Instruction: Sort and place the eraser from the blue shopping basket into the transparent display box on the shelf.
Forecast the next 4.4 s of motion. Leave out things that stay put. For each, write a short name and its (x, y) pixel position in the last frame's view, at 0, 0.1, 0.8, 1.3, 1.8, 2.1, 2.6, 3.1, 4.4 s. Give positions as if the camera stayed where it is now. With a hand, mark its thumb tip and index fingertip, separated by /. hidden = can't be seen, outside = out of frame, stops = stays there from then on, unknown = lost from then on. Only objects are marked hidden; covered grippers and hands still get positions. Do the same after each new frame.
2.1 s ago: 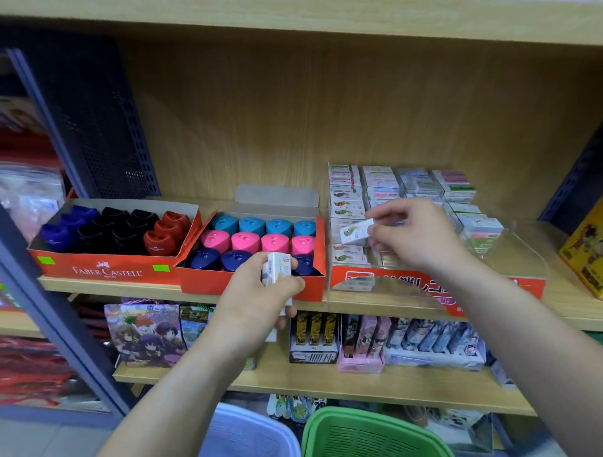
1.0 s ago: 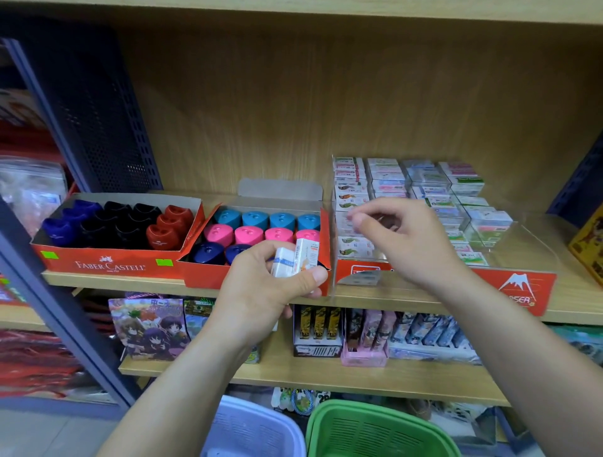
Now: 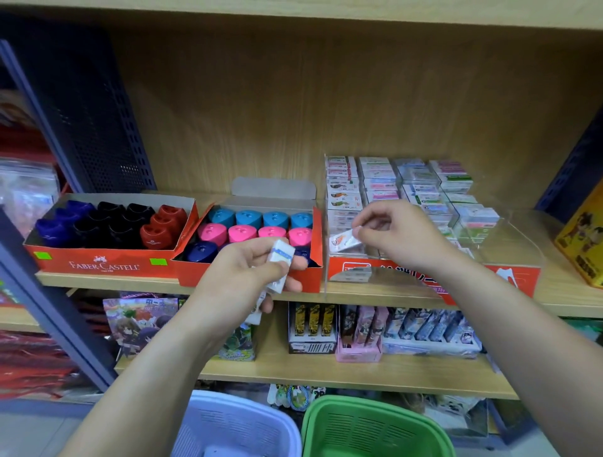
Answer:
white eraser with blue stripe: (280, 262) (283, 261) (310, 241) (315, 246) (326, 260) (343, 268) (442, 236) hidden hidden
white eraser with small drawing: (255, 312) (254, 313) (260, 284) hidden hidden hidden (340, 249) (365, 234) (371, 217)
left hand: (281, 263)/(297, 251) (286, 261)/(291, 243) (298, 259)/(297, 226) (305, 254)/(302, 238) (318, 264)/(312, 225) (344, 277)/(340, 244) (348, 252)/(361, 222) (382, 218)/(365, 208) (355, 240)/(354, 224)
right hand: (356, 232)/(353, 232) (355, 233)/(352, 239) (333, 227)/(326, 229) (325, 256)/(325, 234) (334, 250)/(327, 228) (358, 268)/(347, 262) (447, 228)/(441, 227) (390, 239)/(381, 225) (381, 216)/(374, 209)

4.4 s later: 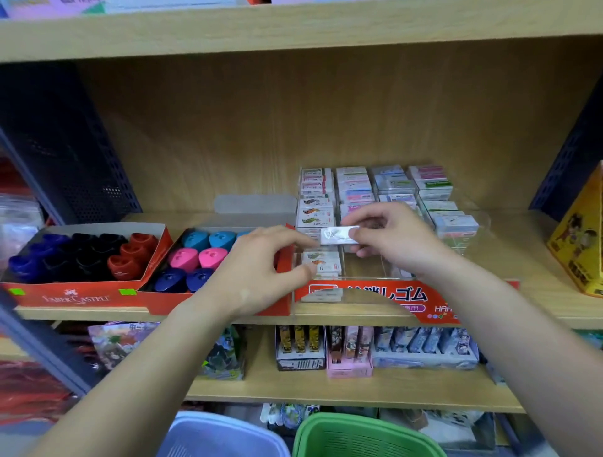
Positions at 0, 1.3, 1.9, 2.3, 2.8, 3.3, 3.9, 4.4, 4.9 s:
blue shopping basket: (224, 438) (224, 438) (224, 438) outside outside outside outside outside outside
left hand: (315, 264)/(318, 245) outside outside outside outside outside outside outside outside
right hand: (350, 233)/(342, 226) outside outside/(257, 448) outside/(284, 436) outside/(282, 433) stops

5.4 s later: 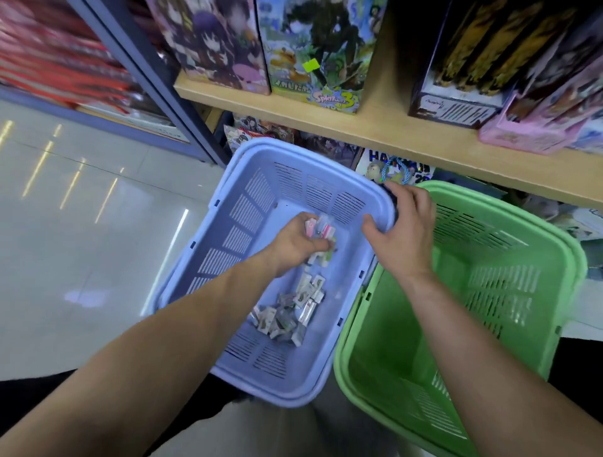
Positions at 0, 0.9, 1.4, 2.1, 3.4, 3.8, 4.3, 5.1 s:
blue shopping basket: (278, 269) (305, 293) stops
bunch of pink, blue and white erasers: (320, 231) (360, 177) (343, 154) (347, 180) (450, 122) outside hidden hidden
white eraser with green-edged cartoon sleeve: hidden (427, 220) (429, 220) (453, 200) (551, 150) outside hidden hidden
left hand: (331, 245)/(320, 225) (399, 180)/(384, 166) (379, 147)/(374, 142) (374, 169)/(379, 127) (509, 136)/(484, 88) outside unknown
right hand: (367, 216)/(385, 186) (417, 230)/(434, 180) (364, 223)/(385, 231) (399, 187)/(405, 203) (582, 156)/(579, 98) outside unknown

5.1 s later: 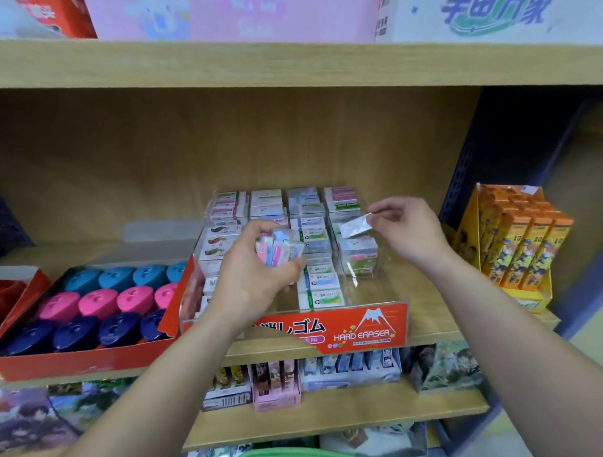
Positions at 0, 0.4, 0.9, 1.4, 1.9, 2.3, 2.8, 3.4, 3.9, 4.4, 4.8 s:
bunch of pink, blue and white erasers: (278, 250) (275, 250) (259, 245) (258, 243) (265, 247) (260, 253) (257, 251) (268, 254) (270, 254) (321, 269) (292, 268)
white eraser with blue label: hidden hidden (308, 242) (316, 258) (319, 266) stops
pale blue eraser: hidden hidden (271, 232) (272, 235) (281, 243) (294, 247) (337, 242) (373, 287) hidden hidden hidden
white eraser with pink label: hidden hidden hidden hidden hidden hidden hidden hidden (280, 255) (337, 268) (345, 273)
left hand: (304, 262)/(281, 232) (302, 262)/(279, 234) (293, 254)/(270, 231) (281, 253)/(265, 231) (292, 261)/(276, 237) (296, 264)/(280, 238) (294, 253)/(275, 234) (292, 260)/(277, 240) (297, 263)/(279, 240) (370, 303)/(340, 248) (330, 284)/(312, 259)
right hand: (367, 214)/(364, 212) (358, 221)/(350, 217) (318, 233)/(307, 220) (328, 250)/(323, 244) (325, 252)/(315, 251) (301, 245)/(297, 230) (350, 244)/(349, 231) (384, 267)/(376, 270) (382, 267)/(372, 270) (349, 261)/(348, 259) (365, 268)/(350, 255)

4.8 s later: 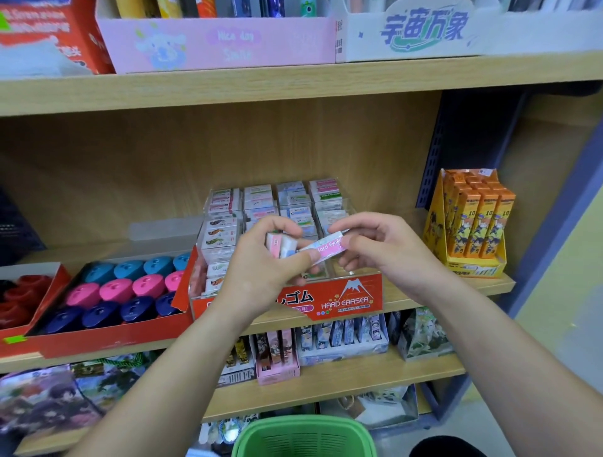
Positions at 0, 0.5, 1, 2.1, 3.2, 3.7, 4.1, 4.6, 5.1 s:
bunch of pink, blue and white erasers: (281, 245) (181, 272) (169, 258) hidden hidden hidden hidden hidden hidden
white eraser with pink label: (325, 248) (277, 221) (263, 229) stops
white wrapped eraser: hidden hidden (181, 257) (235, 276) (331, 205) (329, 211) hidden hidden hidden
white eraser with pink side: hidden hidden (159, 258) (189, 274) (255, 248) (262, 240) (257, 240) (253, 250) (337, 207)
left hand: (313, 257)/(298, 237) (207, 276)/(195, 259) (197, 265)/(179, 242) (228, 270)/(222, 245) (267, 262)/(265, 223) (258, 251)/(258, 230) (263, 253)/(254, 234) (248, 261)/(239, 241) (281, 264)/(271, 236)
right hand: (342, 242)/(329, 232) (285, 218)/(283, 213) (266, 228)/(262, 228) (237, 256)/(232, 251) (340, 199)/(344, 194) (339, 198)/(333, 196) (275, 231)/(268, 225) (267, 254)/(264, 236) (345, 202)/(345, 192)

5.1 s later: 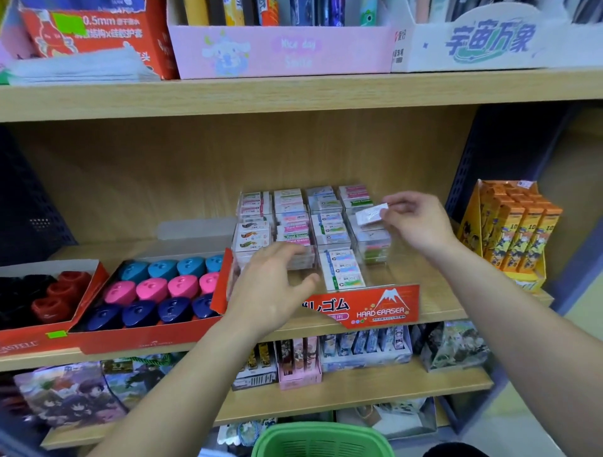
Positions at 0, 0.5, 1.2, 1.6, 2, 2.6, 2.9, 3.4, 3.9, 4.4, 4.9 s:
white eraser with pink side: (371, 215) (371, 230) (317, 256) (296, 293) hidden hidden hidden hidden hidden hidden hidden
left hand: (318, 271)/(307, 242) (329, 270)/(317, 245) (255, 268)/(261, 255) (239, 295)/(244, 278) (197, 330)/(203, 315) outside outside outside outside outside outside
right hand: (380, 211)/(380, 200) (382, 226)/(372, 220) (327, 253)/(325, 246) (297, 278)/(295, 288) (269, 286)/(265, 294) outside outside outside outside outside outside

